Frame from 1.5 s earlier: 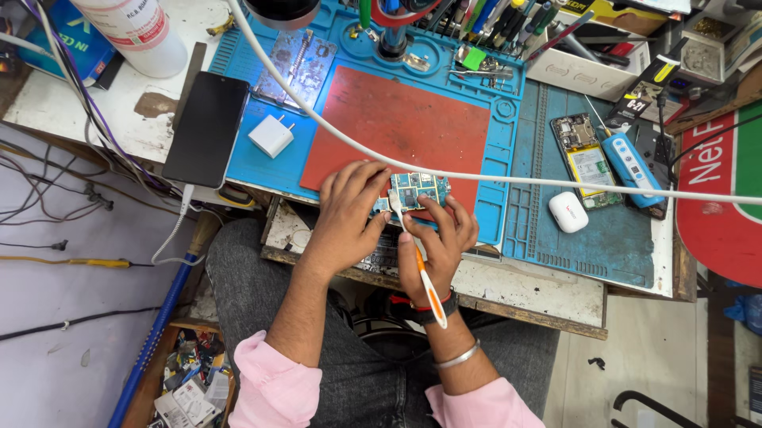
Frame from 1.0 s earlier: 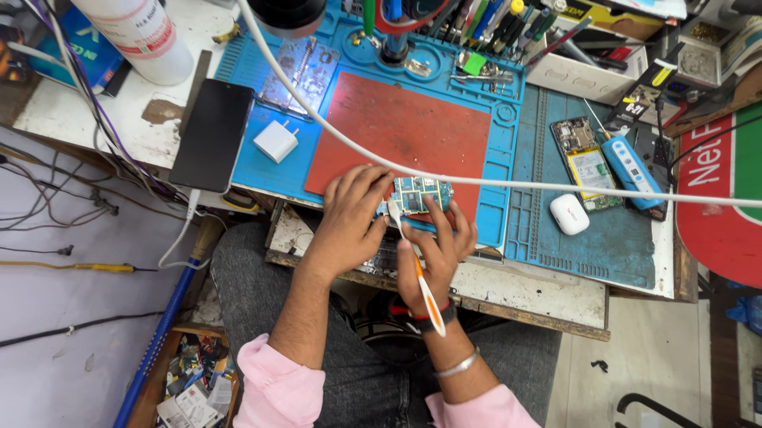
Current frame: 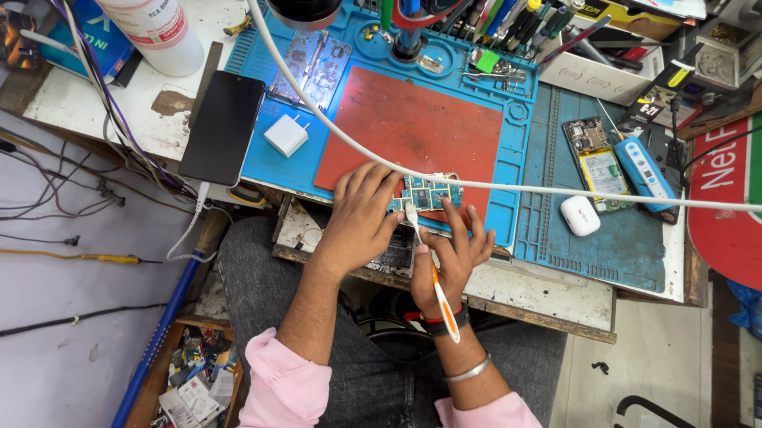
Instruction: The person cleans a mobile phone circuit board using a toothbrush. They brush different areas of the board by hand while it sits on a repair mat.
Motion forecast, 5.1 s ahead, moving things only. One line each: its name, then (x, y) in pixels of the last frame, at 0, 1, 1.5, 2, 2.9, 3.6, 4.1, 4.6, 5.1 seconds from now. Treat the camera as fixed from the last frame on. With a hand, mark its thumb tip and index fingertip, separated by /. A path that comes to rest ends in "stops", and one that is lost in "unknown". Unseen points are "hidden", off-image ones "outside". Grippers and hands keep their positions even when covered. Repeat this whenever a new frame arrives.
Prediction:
orange and white toothbrush: (433, 272) (432, 241) (428, 235) (437, 239) (443, 237) (444, 229) (441, 233) (444, 245) (447, 255)
left hand: (403, 214)/(401, 167) (404, 212)/(403, 168) (404, 211)/(405, 165) (403, 214)/(404, 167) (403, 214)/(400, 168) (415, 214)/(398, 168) stops
right hand: (421, 244)/(416, 235) (420, 216)/(417, 207) (417, 209)/(414, 200) (423, 215)/(422, 204) (428, 214)/(428, 205) (428, 203)/(428, 196) (427, 211)/(427, 201) (433, 221)/(438, 188) (438, 232)/(423, 215)

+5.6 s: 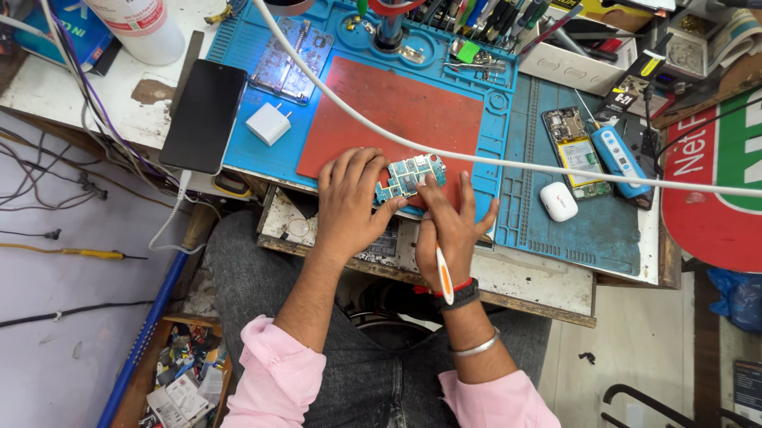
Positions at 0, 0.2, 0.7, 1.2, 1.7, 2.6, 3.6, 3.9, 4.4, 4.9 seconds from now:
orange and white toothbrush: (437, 239) (441, 220) (441, 225) (436, 237) (431, 250) (444, 242) (431, 237) (435, 234) (425, 245) (435, 248)
right hand: (429, 220)/(417, 188) (436, 201)/(426, 163) (435, 203)/(431, 165) (429, 215)/(427, 179) (423, 231)/(416, 191) (436, 223)/(425, 182) (422, 219)/(410, 186) (427, 215)/(414, 180) (416, 226)/(402, 192) (428, 230)/(412, 200)

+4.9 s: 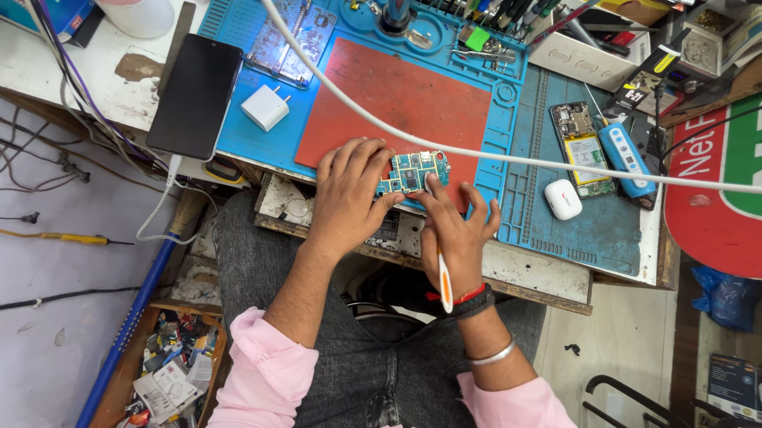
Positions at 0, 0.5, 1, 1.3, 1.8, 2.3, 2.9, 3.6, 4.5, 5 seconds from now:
orange and white toothbrush: (439, 244) (439, 243) (435, 231) (434, 236) (438, 236) (442, 244) (438, 240) (444, 241) (450, 232) (434, 240)
right hand: (432, 225)/(417, 194) (433, 223)/(423, 189) (428, 209)/(424, 176) (428, 216)/(423, 180) (429, 217)/(428, 182) (431, 222)/(428, 189) (426, 210)/(429, 182) (434, 217)/(431, 185) (445, 204)/(442, 170) (415, 224)/(429, 173)

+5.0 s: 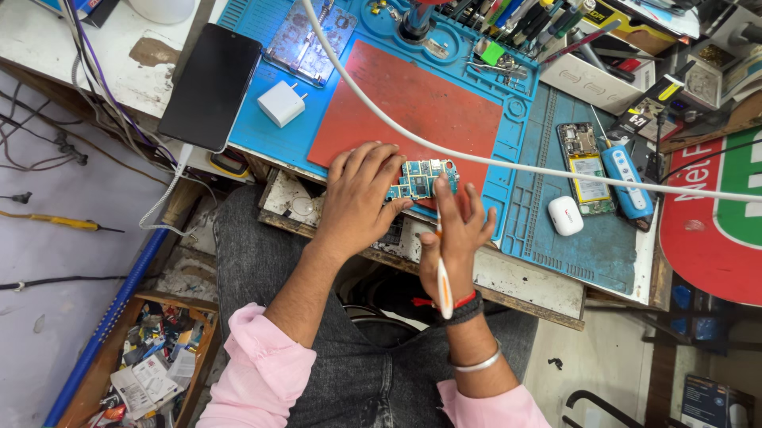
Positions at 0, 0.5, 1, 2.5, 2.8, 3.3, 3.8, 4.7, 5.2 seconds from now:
orange and white toothbrush: (441, 247) (432, 245) (430, 242) (436, 244) (453, 249) (467, 252) (450, 252) (454, 255) (462, 253)
right hand: (423, 230)/(439, 181) (412, 222)/(424, 181) (411, 217)/(423, 176) (423, 225)/(430, 186) (433, 228)/(444, 196) (450, 227)/(451, 217) (436, 231)/(438, 219) (442, 236)/(444, 223) (450, 232)/(454, 217)

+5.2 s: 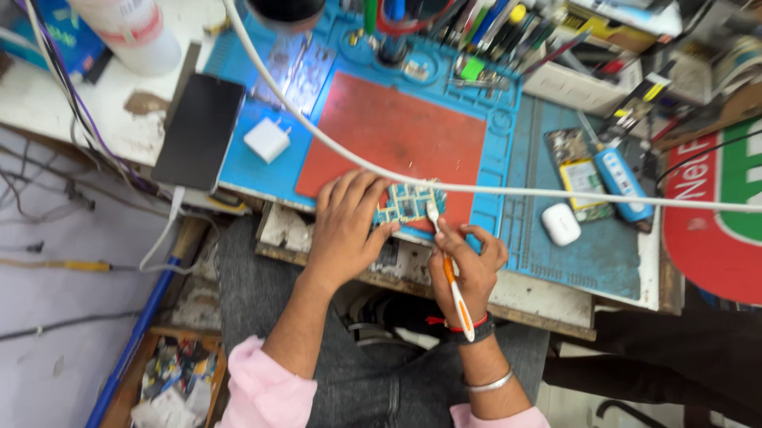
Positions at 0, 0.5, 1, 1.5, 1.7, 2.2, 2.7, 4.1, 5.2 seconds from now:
orange and white toothbrush: (449, 270) (451, 265) (446, 273) (445, 275) (441, 268) (443, 269) (446, 278) (458, 275) (465, 278)
left hand: (397, 226)/(384, 182) (421, 227)/(417, 181) (419, 226)/(415, 177) (411, 226)/(413, 176) (409, 226)/(413, 183) (408, 227)/(411, 181) (409, 228)/(411, 180) (411, 237)/(404, 194) (415, 239)/(407, 199)
right hand: (436, 250)/(437, 235) (436, 245)/(438, 229) (434, 253)/(438, 237) (437, 250)/(440, 222) (432, 243)/(433, 223) (435, 250)/(425, 214) (436, 259)/(420, 228) (446, 255)/(453, 234) (447, 260)/(450, 252)

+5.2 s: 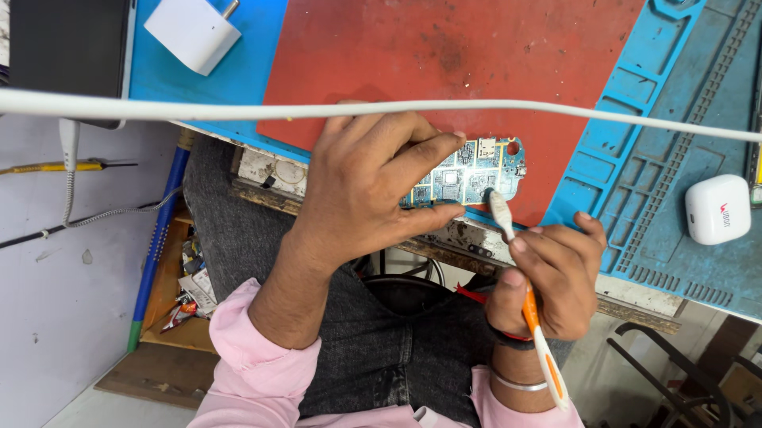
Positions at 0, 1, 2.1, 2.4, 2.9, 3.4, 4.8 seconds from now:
orange and white toothbrush: (527, 297) (555, 225) (551, 214) (545, 201) (550, 199) (539, 203) (601, 246)
blue phone circuit board: (460, 174) (462, 182) (465, 173) (462, 169) (464, 165) (462, 169) (468, 198)
left hand: (457, 214)/(456, 145) (457, 220)/(456, 157) (451, 217)/(452, 141) (447, 209)/(452, 146) (444, 210)/(433, 181) (448, 207)/(446, 159) (471, 232)/(456, 162)
right hand: (505, 260)/(511, 241) (499, 178)/(535, 200) (486, 196)/(533, 187) (468, 208)/(537, 180) (471, 205)/(545, 182) (464, 201)/(532, 177) (581, 214)/(587, 160)

